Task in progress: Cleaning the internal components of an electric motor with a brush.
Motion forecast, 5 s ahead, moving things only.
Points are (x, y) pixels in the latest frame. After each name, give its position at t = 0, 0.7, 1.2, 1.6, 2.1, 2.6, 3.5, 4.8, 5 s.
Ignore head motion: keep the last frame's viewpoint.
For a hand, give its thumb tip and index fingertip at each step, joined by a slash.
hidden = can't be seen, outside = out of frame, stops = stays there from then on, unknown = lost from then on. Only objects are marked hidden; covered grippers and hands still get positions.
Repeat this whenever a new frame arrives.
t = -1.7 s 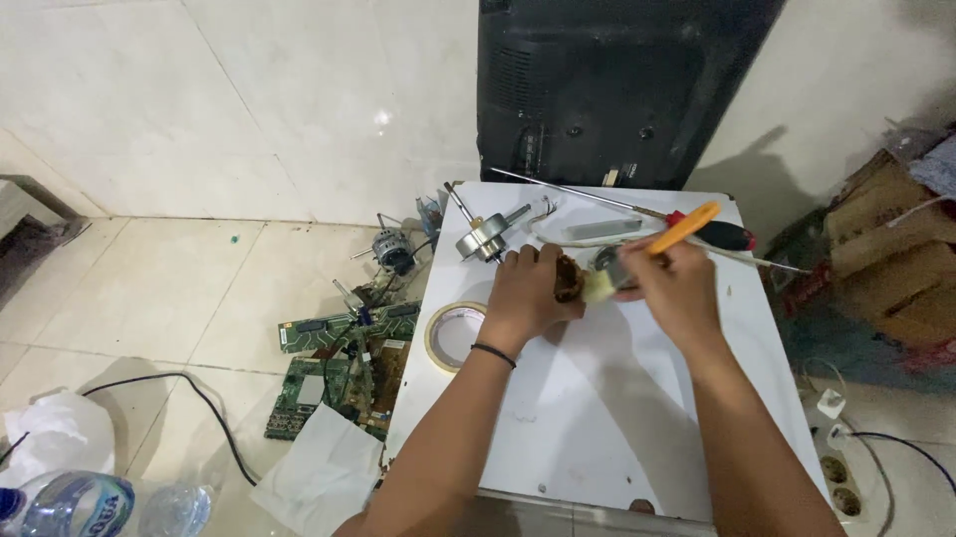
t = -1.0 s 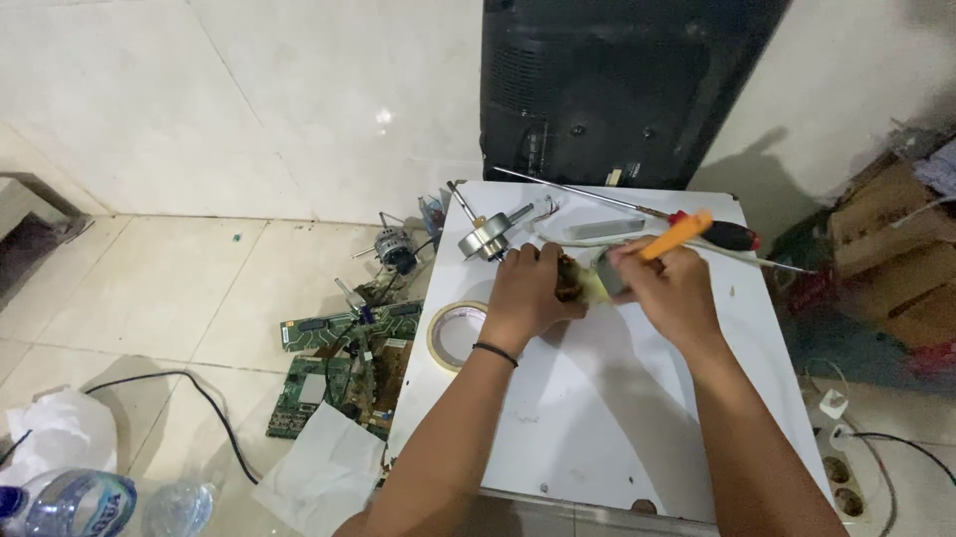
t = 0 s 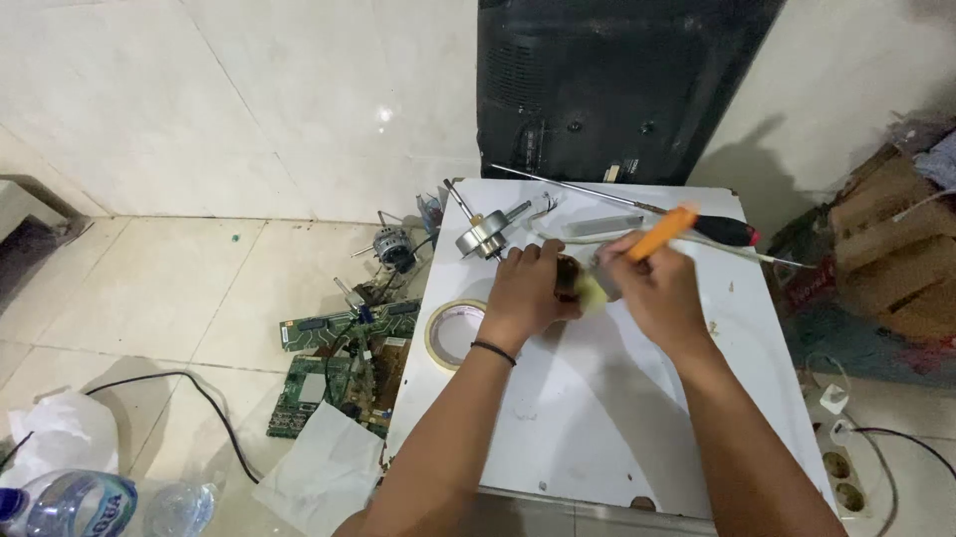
paintbrush with orange handle: (638, 254) (637, 246) (640, 250) (651, 241) (648, 242) (657, 240) (631, 251) (685, 239) (671, 242)
stator with copper windings: (562, 277) (563, 279) (563, 281) (564, 281) (563, 282) (563, 280) (563, 281) (560, 257) (558, 255)
left hand: (580, 315)/(557, 254) (580, 318)/(557, 250) (580, 317)/(556, 250) (576, 317)/(556, 249) (576, 317)/(556, 251) (576, 314)/(556, 252) (573, 316)/(558, 250) (576, 297)/(567, 208) (575, 294)/(565, 205)
right hand: (608, 258)/(604, 252) (609, 252)/(608, 251) (610, 254)/(609, 257) (619, 236)/(610, 233) (622, 234)/(613, 221) (631, 235)/(628, 236) (599, 251)/(612, 280) (658, 226)/(642, 231) (644, 227)/(632, 244)

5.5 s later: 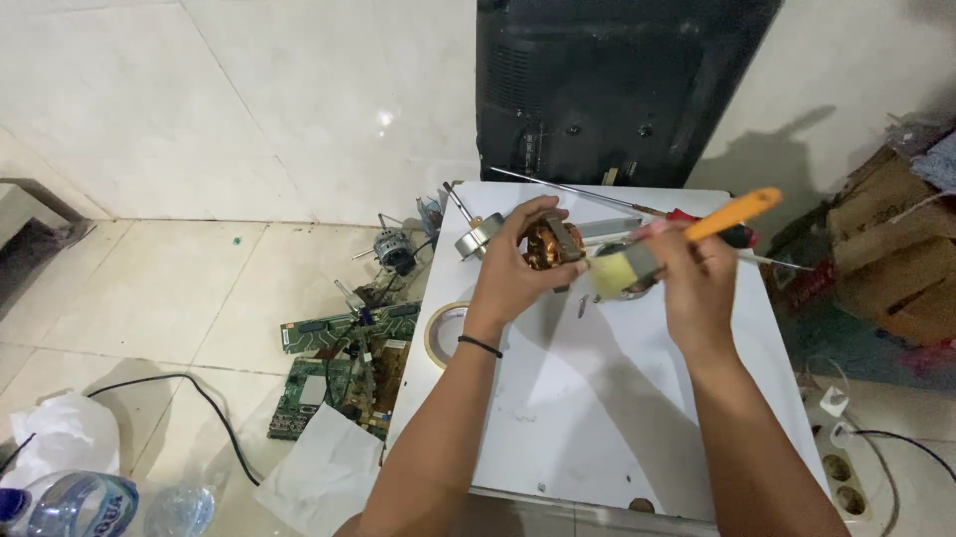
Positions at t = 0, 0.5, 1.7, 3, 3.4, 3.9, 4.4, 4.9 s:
paintbrush with orange handle: (683, 239) (657, 243) (696, 233) (684, 238) (658, 245) (643, 259) (655, 251) (645, 259)
left hand: (585, 270)/(557, 200) (557, 224)/(557, 195) (526, 213)/(559, 212) (528, 214)/(562, 218) (524, 209)/(554, 213) (519, 203)/(546, 204) (524, 204)/(551, 204) (530, 209)/(556, 212)
right hand: (655, 228)/(649, 232) (624, 236)/(617, 232) (667, 215)/(655, 216) (652, 227)/(640, 227) (612, 237)/(615, 214) (598, 249)/(603, 225) (615, 241)/(612, 218) (600, 259)/(597, 255)

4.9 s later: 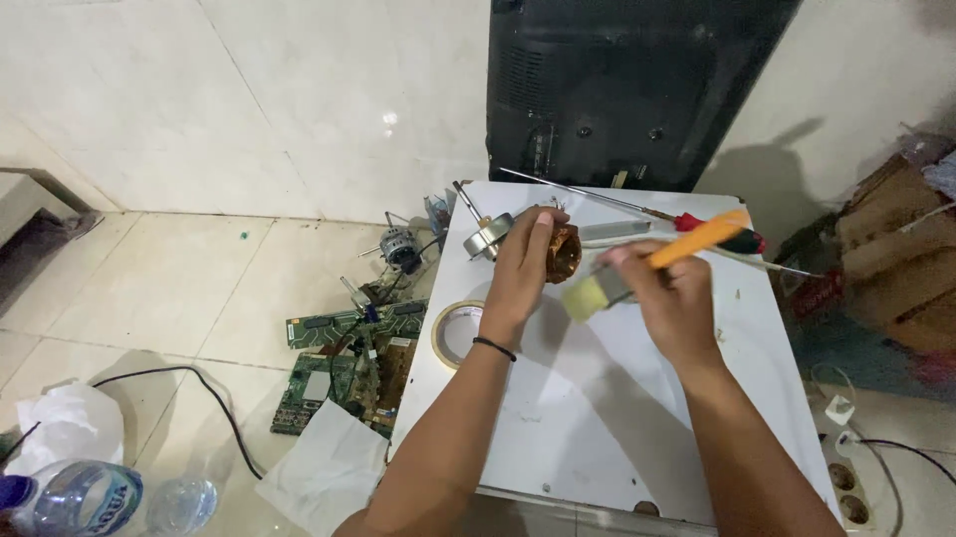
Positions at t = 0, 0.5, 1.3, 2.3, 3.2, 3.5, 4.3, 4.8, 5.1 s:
paintbrush with orange handle: (656, 263) (725, 241) (717, 247) (692, 243) (626, 250) (632, 247) (610, 263) (690, 245) (701, 245)
stator with copper windings: (559, 252) (553, 253) (571, 278) stops
silver motor end cover with arm: (488, 234) (488, 234) (488, 234) (489, 225) (582, 229) (586, 239) (525, 212) (459, 201) (483, 209)
rotor with steel shaft: hidden hidden (497, 246) (491, 243) (594, 247) (599, 255) (590, 266) (647, 237) (660, 239)
left hand: (541, 209)/(567, 212) (576, 252)/(552, 221) (594, 292)/(573, 261) (493, 231)/(469, 219) (585, 245)/(569, 218) (601, 238)/(570, 230) (531, 204)/(505, 178) (459, 179)/(463, 188) (448, 184)/(486, 191)
right hand: (610, 261)/(607, 257) (720, 213)/(699, 239) (714, 216)/(696, 237) (671, 226)/(656, 223) (567, 273)/(593, 247) (581, 262)/(604, 268) (566, 279)/(582, 250) (650, 242)/(638, 231) (665, 232)/(650, 226)

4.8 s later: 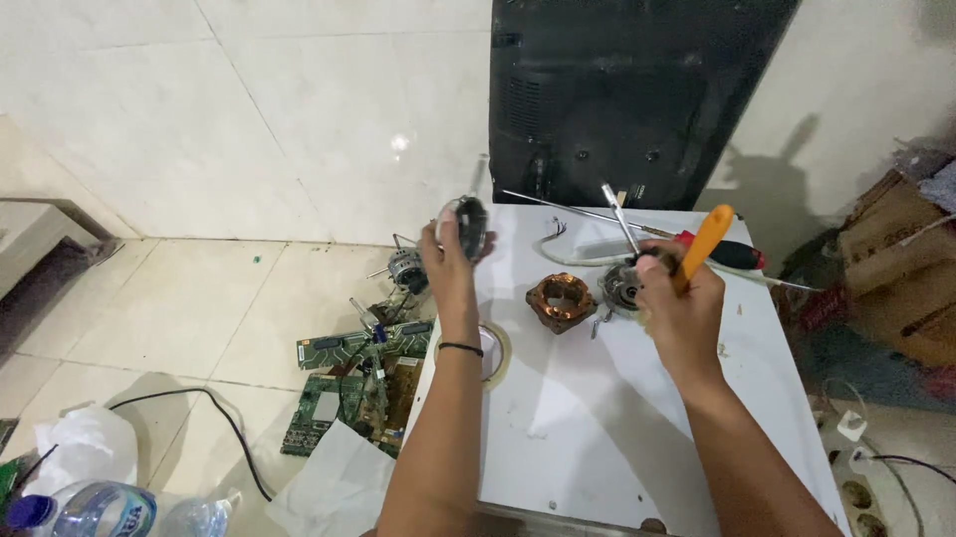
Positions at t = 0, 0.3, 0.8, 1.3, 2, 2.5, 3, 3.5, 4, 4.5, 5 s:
paintbrush with orange handle: (687, 268) (697, 268) (703, 271) (696, 273) (655, 274) (698, 254) (660, 270) (665, 278) (673, 270) (686, 269) (679, 267)
silver motor end cover with arm: (465, 230) (487, 237) (519, 270) (517, 276) (505, 280) stops
rotor with steel shaft: (645, 261) (657, 263) (663, 264) (658, 265) (601, 277) (540, 266) (555, 263) (554, 269) (556, 260) stops
left hand: (465, 208)/(469, 216) (454, 213)/(491, 218) (543, 283)/(506, 259) (534, 282)/(503, 262) (597, 271)/(613, 252) (524, 233)/(554, 252) (552, 243)/(582, 247) (556, 258)/(574, 245) (571, 267)/(573, 229) (575, 255)/(574, 243) (574, 251)/(567, 233)
right hand: (648, 265)/(637, 255) (663, 256)/(648, 250) (668, 253)/(657, 250) (659, 260)/(654, 252) (603, 277)/(612, 266) (696, 239)/(654, 267) (636, 259)/(620, 273) (638, 271)/(620, 282) (646, 258)/(630, 293) (653, 254)/(630, 271) (650, 257)/(637, 232)

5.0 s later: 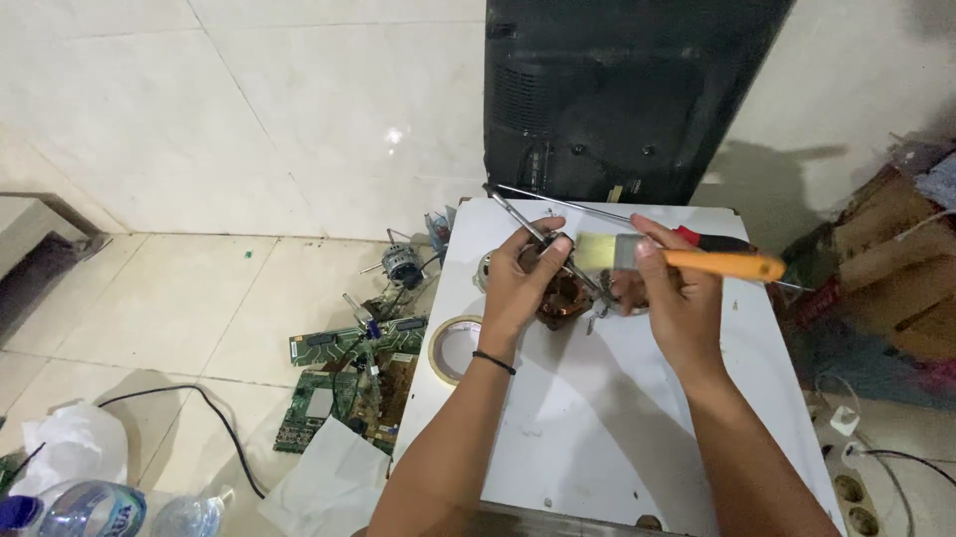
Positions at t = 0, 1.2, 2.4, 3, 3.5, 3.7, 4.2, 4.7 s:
paintbrush with orange handle: (674, 258) (675, 270) (683, 264) (694, 254) (688, 254) (697, 251) stops
rotor with steel shaft: (548, 251) (550, 266) (563, 265) (570, 265) (572, 261) (578, 253) (586, 249) (582, 244)
left hand: (568, 243)/(561, 224) (575, 266)/(543, 232) (588, 289)/(580, 222) (586, 282)/(592, 213) (587, 281)/(589, 210) (593, 272)/(581, 205) (595, 270)/(586, 206) (588, 259)/(570, 203)
right hand: (645, 248)/(632, 223) (648, 260)/(629, 248) (657, 258)/(644, 266) (670, 231)/(654, 223) (658, 230)/(641, 255) (675, 229)/(654, 219) (682, 225)/(666, 211) (677, 228)/(656, 221)

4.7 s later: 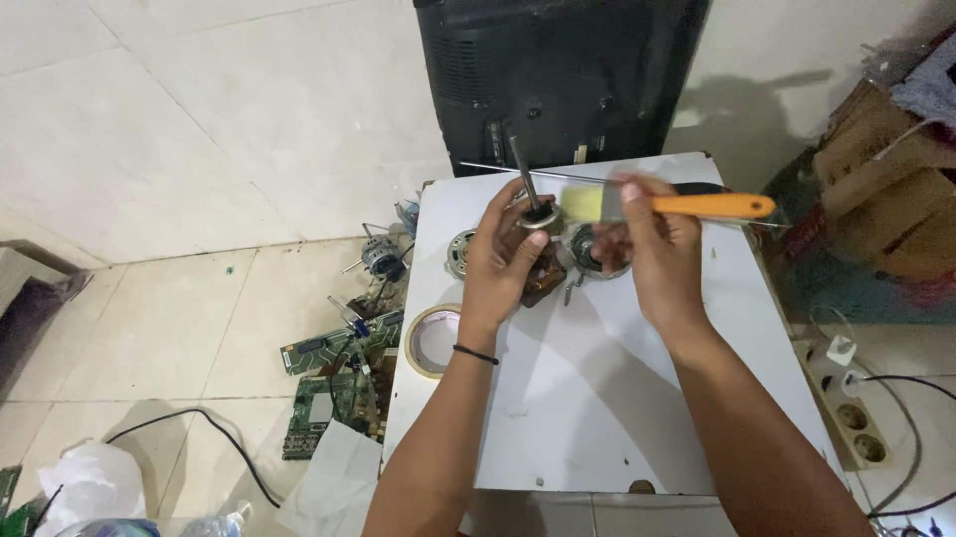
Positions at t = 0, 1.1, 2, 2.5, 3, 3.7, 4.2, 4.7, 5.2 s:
paintbrush with orange handle: (662, 204) (651, 216) (642, 213) (655, 212) (656, 211) (639, 212) (655, 213) (670, 199) (681, 196)
rotor with steel shaft: (539, 218) (527, 226) (535, 246) (531, 246) (527, 250) (534, 247) (525, 252) (539, 254) (531, 248)
left hand: (547, 232)/(522, 177) (541, 227)/(535, 189) (537, 240)/(547, 225) (541, 247)/(544, 222) (555, 259)/(546, 212) (555, 270)/(549, 221) (554, 266)/(547, 209) (573, 269)/(555, 218) (561, 266)/(554, 218)
right hand: (633, 188)/(612, 183) (621, 209)/(607, 222) (598, 207)/(594, 189) (620, 193)/(616, 174) (623, 197)/(603, 192) (610, 208)/(596, 198) (631, 203)/(616, 188) (636, 189)/(625, 161) (652, 176)/(651, 157)

